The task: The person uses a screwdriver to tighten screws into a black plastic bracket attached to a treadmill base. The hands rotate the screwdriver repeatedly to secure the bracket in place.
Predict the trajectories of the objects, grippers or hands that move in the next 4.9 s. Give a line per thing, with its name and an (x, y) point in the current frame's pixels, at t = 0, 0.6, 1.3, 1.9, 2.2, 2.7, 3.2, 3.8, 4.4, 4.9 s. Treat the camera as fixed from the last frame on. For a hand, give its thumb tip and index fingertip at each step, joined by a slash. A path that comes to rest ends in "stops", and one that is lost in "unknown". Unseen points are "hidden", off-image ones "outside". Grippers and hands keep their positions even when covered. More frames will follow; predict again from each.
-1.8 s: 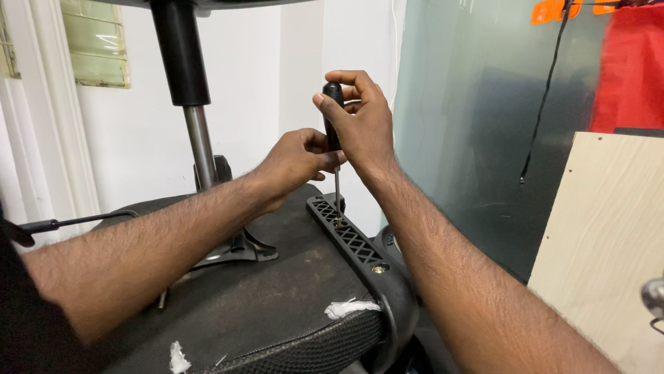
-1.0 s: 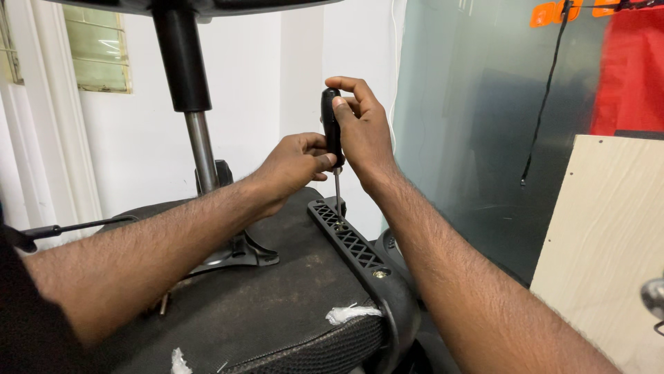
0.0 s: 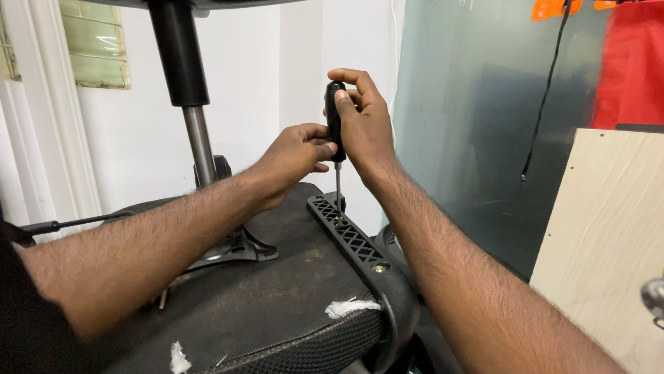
left hand: (332, 146)/(335, 140) (329, 147)/(329, 135) (331, 150)/(328, 139) (330, 148)/(326, 138) (330, 151)/(327, 140) (333, 153)/(328, 147) (333, 153)/(329, 146) (332, 151)/(328, 148) (335, 154)/(330, 156) (336, 153)/(329, 157)
right hand: (342, 94)/(331, 75) (340, 92)/(329, 74) (330, 93)/(332, 77) (333, 97)/(329, 78) (322, 101)/(329, 79) (315, 100)/(324, 81) (315, 99)/(326, 81) (313, 103)/(324, 81) (316, 103)/(323, 83) (318, 101)/(326, 80)

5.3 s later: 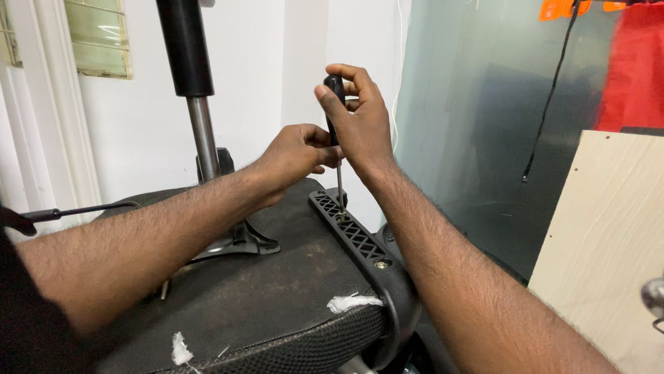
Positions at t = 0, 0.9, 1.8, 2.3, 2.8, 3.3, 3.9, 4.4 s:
left hand: (338, 150)/(335, 152) (335, 144)/(341, 147) (335, 144)/(336, 135) (336, 144)/(336, 135) (335, 144)/(338, 134) (340, 143)/(338, 131) (339, 147)/(336, 138) (338, 147)/(333, 138)
right hand: (325, 91)/(333, 70) (340, 86)/(331, 68) (330, 87)/(328, 66) (333, 88)/(328, 69) (339, 85)/(333, 67) (342, 85)/(335, 65) (337, 82)/(335, 71) (333, 84)/(333, 71)

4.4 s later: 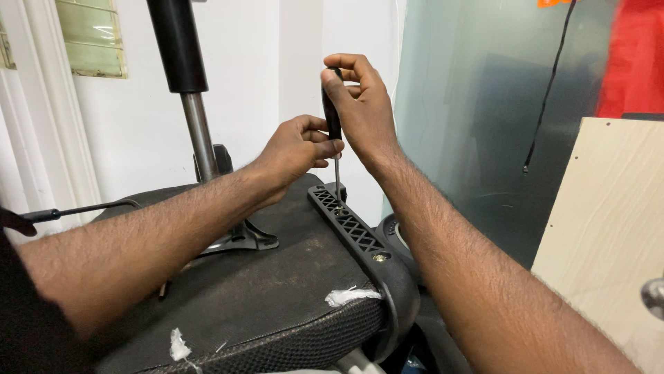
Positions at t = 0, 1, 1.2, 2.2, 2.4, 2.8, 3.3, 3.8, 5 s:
left hand: (336, 141)/(331, 132) (336, 143)/(327, 135) (336, 139)/(333, 131) (334, 138)/(336, 139) (333, 142)/(333, 143) (335, 142)/(333, 144) (332, 144)/(331, 142) (331, 135)/(334, 136) (339, 132)/(344, 137)
right hand: (329, 77)/(329, 64) (318, 81)/(327, 65) (329, 77)/(328, 59) (328, 79)/(324, 62) (320, 77)/(320, 66) (317, 82)/(327, 59) (309, 85)/(320, 70) (313, 88)/(328, 67) (324, 82)/(322, 62)

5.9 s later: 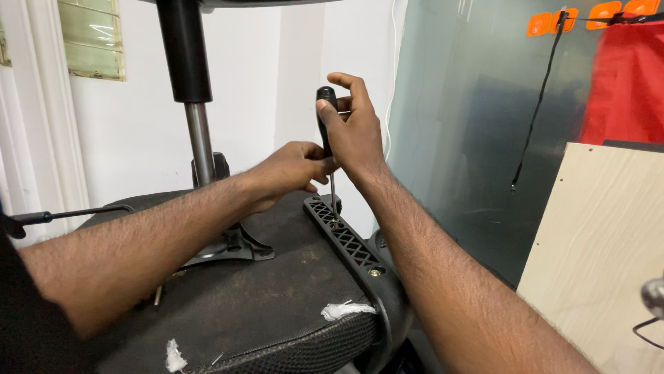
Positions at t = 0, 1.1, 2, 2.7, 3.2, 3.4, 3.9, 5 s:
black-handled screwdriver: (330, 151) (366, 140) (394, 175) (393, 182) (384, 189) stops
long metal bolt: hidden (273, 236) (201, 283) stops
left hand: (338, 160)/(330, 166) (277, 219)/(273, 228) (265, 213)/(262, 214) (381, 164)/(381, 167) (396, 170)/(391, 173) (392, 152)/(392, 173) (398, 149)/(395, 155) (389, 130)/(391, 135)
right hand: (324, 102)/(332, 76) (386, 97)/(403, 78) (403, 114)/(412, 85) (403, 118)/(415, 88) (381, 112)/(393, 97) (390, 112)/(390, 97) (379, 108)/(391, 94) (400, 94)/(385, 95)

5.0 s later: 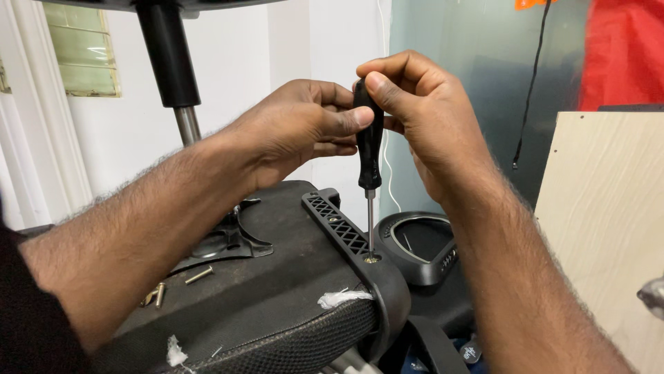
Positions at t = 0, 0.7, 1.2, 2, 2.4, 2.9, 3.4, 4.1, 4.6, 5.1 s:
left hand: (367, 111)/(371, 116) (371, 117)/(379, 127) (376, 128)/(373, 126) (373, 124)/(384, 133) (382, 136)/(372, 142) (362, 130)/(368, 137) (366, 121)/(381, 134) (366, 126)/(369, 136) (370, 128)/(377, 139) (379, 126)/(377, 141)
right hand: (373, 74)/(360, 76) (375, 76)/(361, 78) (357, 90)/(357, 78) (360, 86)/(360, 77) (356, 87)/(355, 79) (369, 81)/(350, 75) (371, 82)/(352, 80) (359, 90)/(353, 83) (357, 76)/(362, 84) (355, 84)/(361, 78)

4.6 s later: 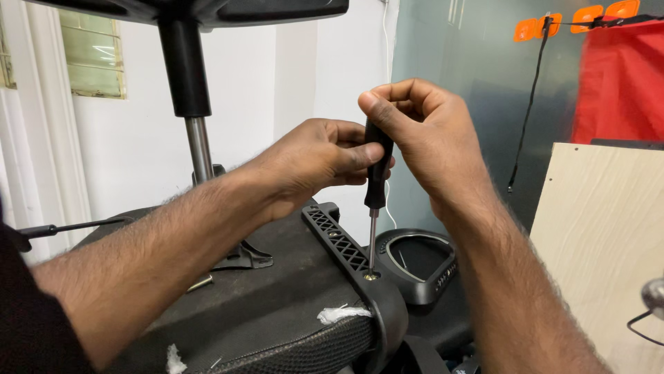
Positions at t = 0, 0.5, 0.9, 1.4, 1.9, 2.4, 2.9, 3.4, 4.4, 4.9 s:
left hand: (377, 147)/(382, 157) (386, 146)/(382, 160) (380, 151)/(393, 160) (390, 151)/(372, 157) (378, 145)/(389, 153) (386, 153)/(386, 161) (381, 165)/(390, 159) (391, 167)/(383, 173) (384, 143)/(394, 155) (394, 151)/(386, 158)
right hand: (368, 99)/(371, 106) (365, 106)/(371, 100) (387, 103)/(374, 100) (368, 108)/(369, 103) (389, 98)/(375, 99) (371, 101)/(368, 101) (376, 111)/(371, 102) (393, 101)/(371, 94) (379, 104)/(375, 95) (371, 109)/(378, 100)

